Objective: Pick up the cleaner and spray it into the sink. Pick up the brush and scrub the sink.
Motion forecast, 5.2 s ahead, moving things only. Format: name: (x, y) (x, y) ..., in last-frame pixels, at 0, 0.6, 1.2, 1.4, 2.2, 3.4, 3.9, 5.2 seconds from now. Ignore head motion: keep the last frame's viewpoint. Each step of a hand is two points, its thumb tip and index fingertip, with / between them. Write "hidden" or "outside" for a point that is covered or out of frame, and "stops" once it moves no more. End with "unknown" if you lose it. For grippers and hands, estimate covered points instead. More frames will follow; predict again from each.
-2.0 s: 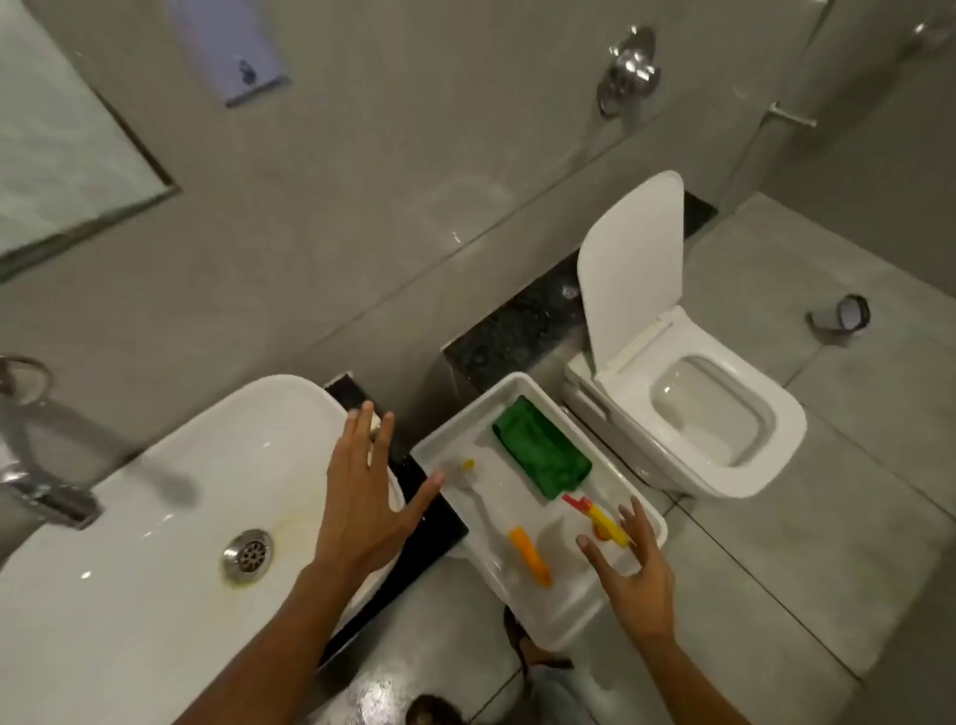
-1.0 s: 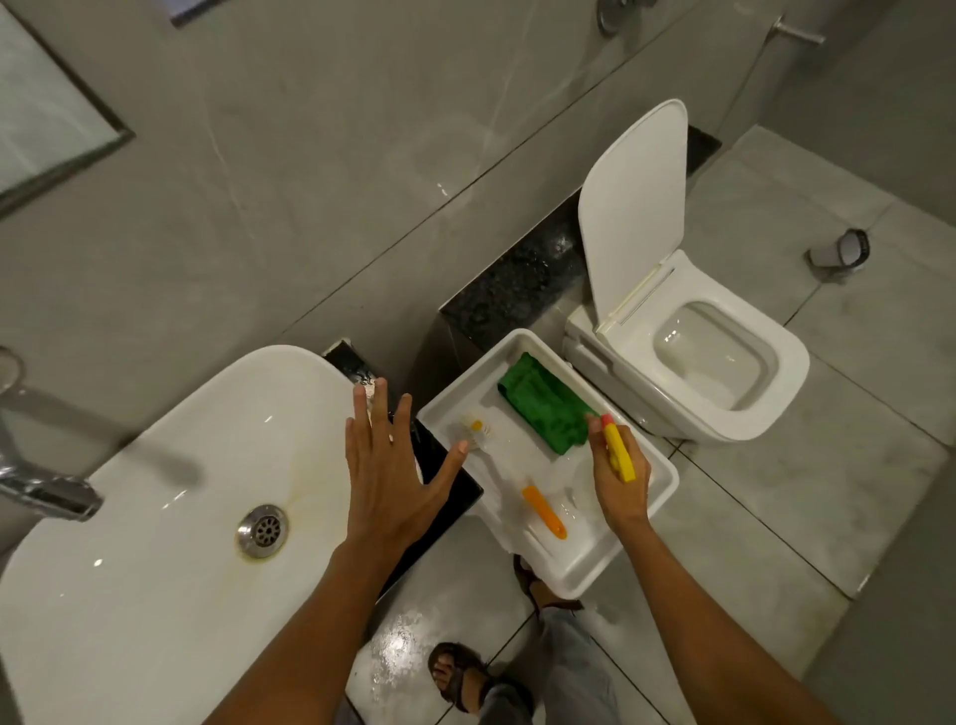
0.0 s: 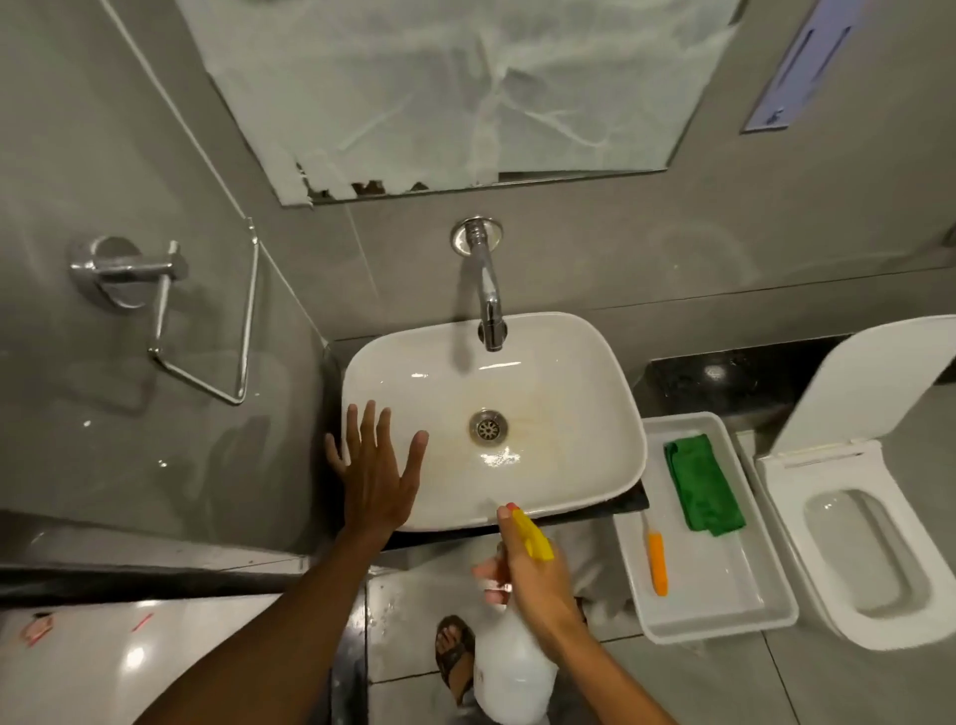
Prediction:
white spray bottle with yellow and red trigger: (515, 635) (579, 592) (532, 655) (501, 628) (594, 565) (534, 518) (681, 523) (735, 555)
left hand: (419, 437)/(388, 412) (415, 434)/(389, 419) (412, 433)/(388, 422) (406, 433)/(386, 421) (405, 432)/(387, 424) (403, 431)/(381, 420) (560, 443)/(523, 416) (683, 464)/(652, 407)
right hand: (504, 509)/(483, 529) (597, 472)/(578, 498) (512, 516)/(515, 559) (476, 489)/(473, 528) (602, 447)/(587, 480) (543, 413)/(522, 447) (707, 435)/(677, 464) (729, 532)/(737, 522)

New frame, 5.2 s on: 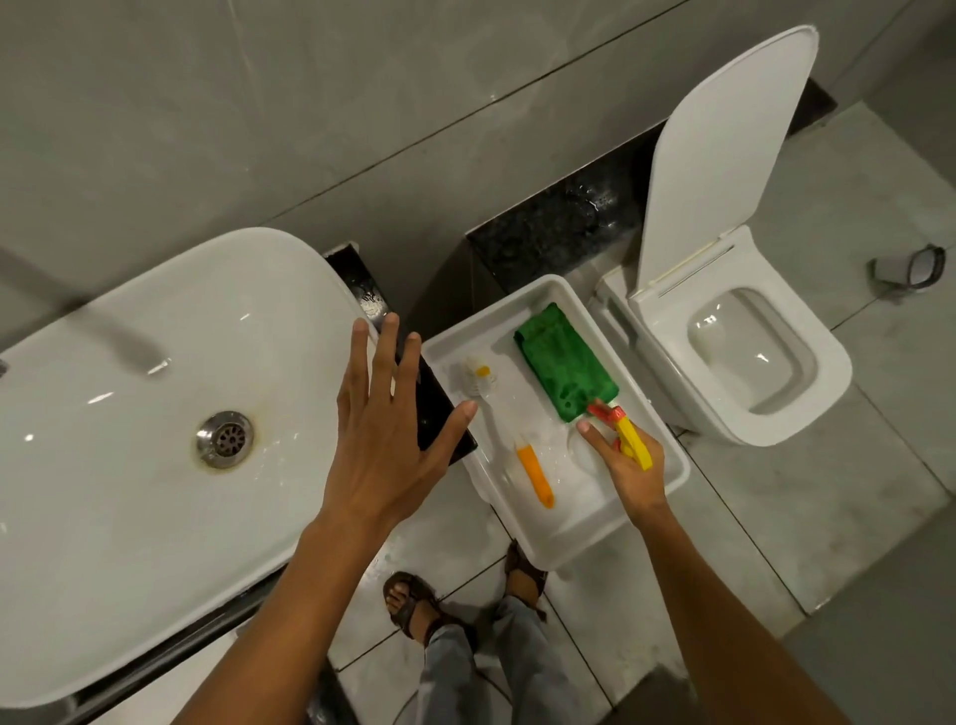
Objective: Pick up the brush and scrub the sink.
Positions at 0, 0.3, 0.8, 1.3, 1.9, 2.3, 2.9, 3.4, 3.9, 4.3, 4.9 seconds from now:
white scrub brush with orange handle: (514, 437) (514, 437) (507, 436) (530, 422) (101, 526) (140, 504) (249, 454) (84, 529) (269, 551) (110, 478) (260, 576)
left hand: (465, 399)/(408, 329) (466, 401)/(407, 333) (465, 397)/(407, 333) (464, 411)/(410, 341) outside outside outside outside outside outside outside
right hand: (584, 428)/(594, 408) (605, 465)/(649, 457) (510, 453)/(527, 432) (528, 421)/(524, 428) (67, 559)/(129, 575) (108, 535)/(166, 518) (220, 482)/(273, 479) (24, 559)/(99, 540) (248, 597)/(278, 573) (78, 516)/(128, 502) (236, 624)/(254, 615)

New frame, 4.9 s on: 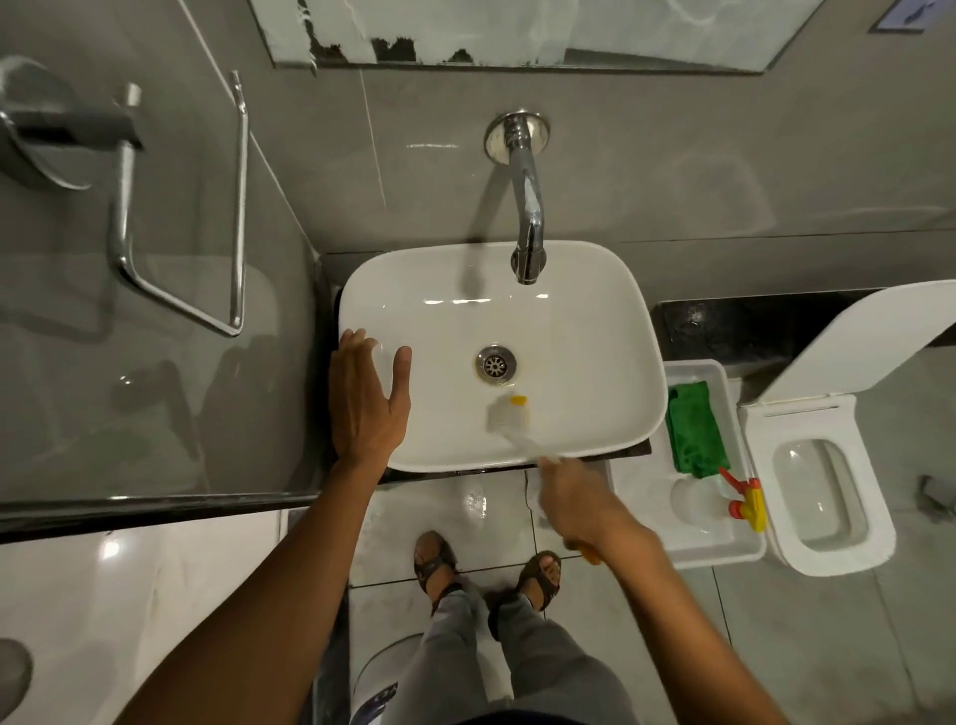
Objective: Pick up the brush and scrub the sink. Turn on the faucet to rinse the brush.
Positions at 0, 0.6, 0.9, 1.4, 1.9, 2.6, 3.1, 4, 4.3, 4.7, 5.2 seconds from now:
white scrub brush with orange handle: (544, 462) (444, 444) (464, 355) (531, 455) (494, 332) (546, 429) (553, 398) (539, 403) (564, 418) (570, 418) (558, 410)
left hand: (403, 351)/(376, 344) (396, 349)/(367, 341) (399, 351)/(372, 342) (399, 350)/(372, 342) (396, 350)/(372, 343) (517, 302)/(479, 330) (550, 250)/(520, 276) (544, 268)/(530, 275) (544, 264)/(528, 273) (543, 264)/(527, 274) (545, 264)/(520, 274)
right hand: (557, 479)/(544, 482) (458, 461)/(452, 473) (471, 372)/(472, 374) (539, 476)/(536, 495) (503, 343)/(517, 341) (558, 442)/(553, 456) (556, 414)/(564, 429) (546, 411)/(551, 429) (573, 410)/(554, 442) (573, 415)/(576, 447) (574, 400)/(557, 438)

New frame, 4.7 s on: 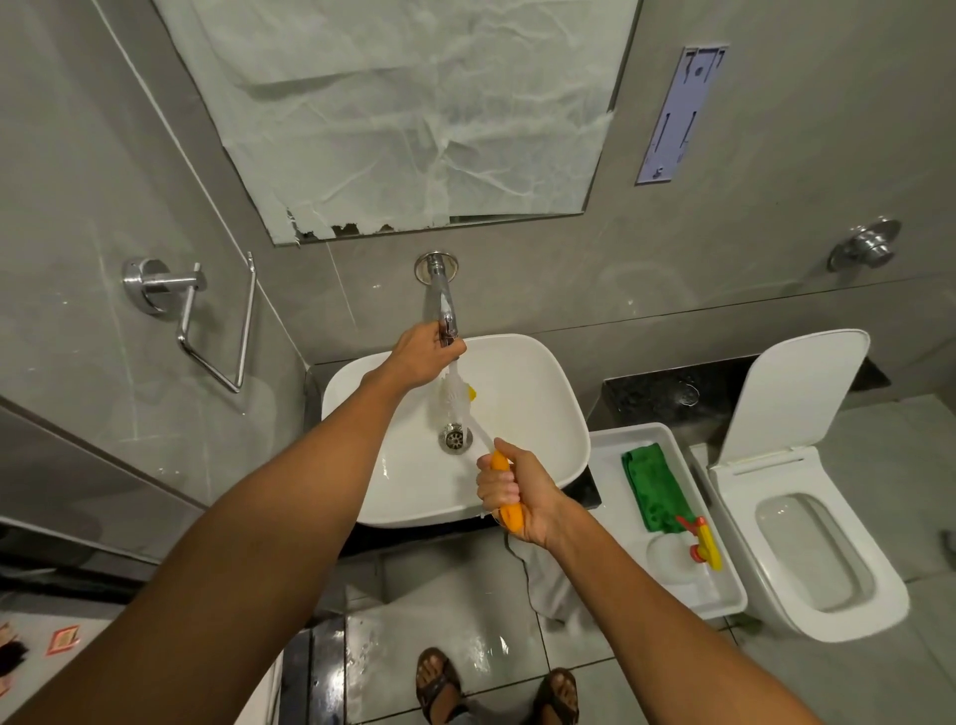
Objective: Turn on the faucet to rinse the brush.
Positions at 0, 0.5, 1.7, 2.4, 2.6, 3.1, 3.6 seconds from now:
white scrub brush with orange handle: (487, 448) (482, 447) (479, 448) (534, 451) (578, 462) (663, 488) (617, 507)
left hand: (459, 343)/(448, 351) (459, 343)/(447, 353) (470, 340)/(442, 346) (450, 365)/(437, 398) (481, 390)/(473, 423) (622, 430)/(580, 386) (616, 436)/(583, 390)
right hand: (493, 448)/(491, 468) (494, 439)/(483, 469) (475, 447)/(488, 470) (537, 461)/(541, 482) (588, 473)/(586, 495) (668, 499)/(663, 518) (623, 516)/(620, 528)

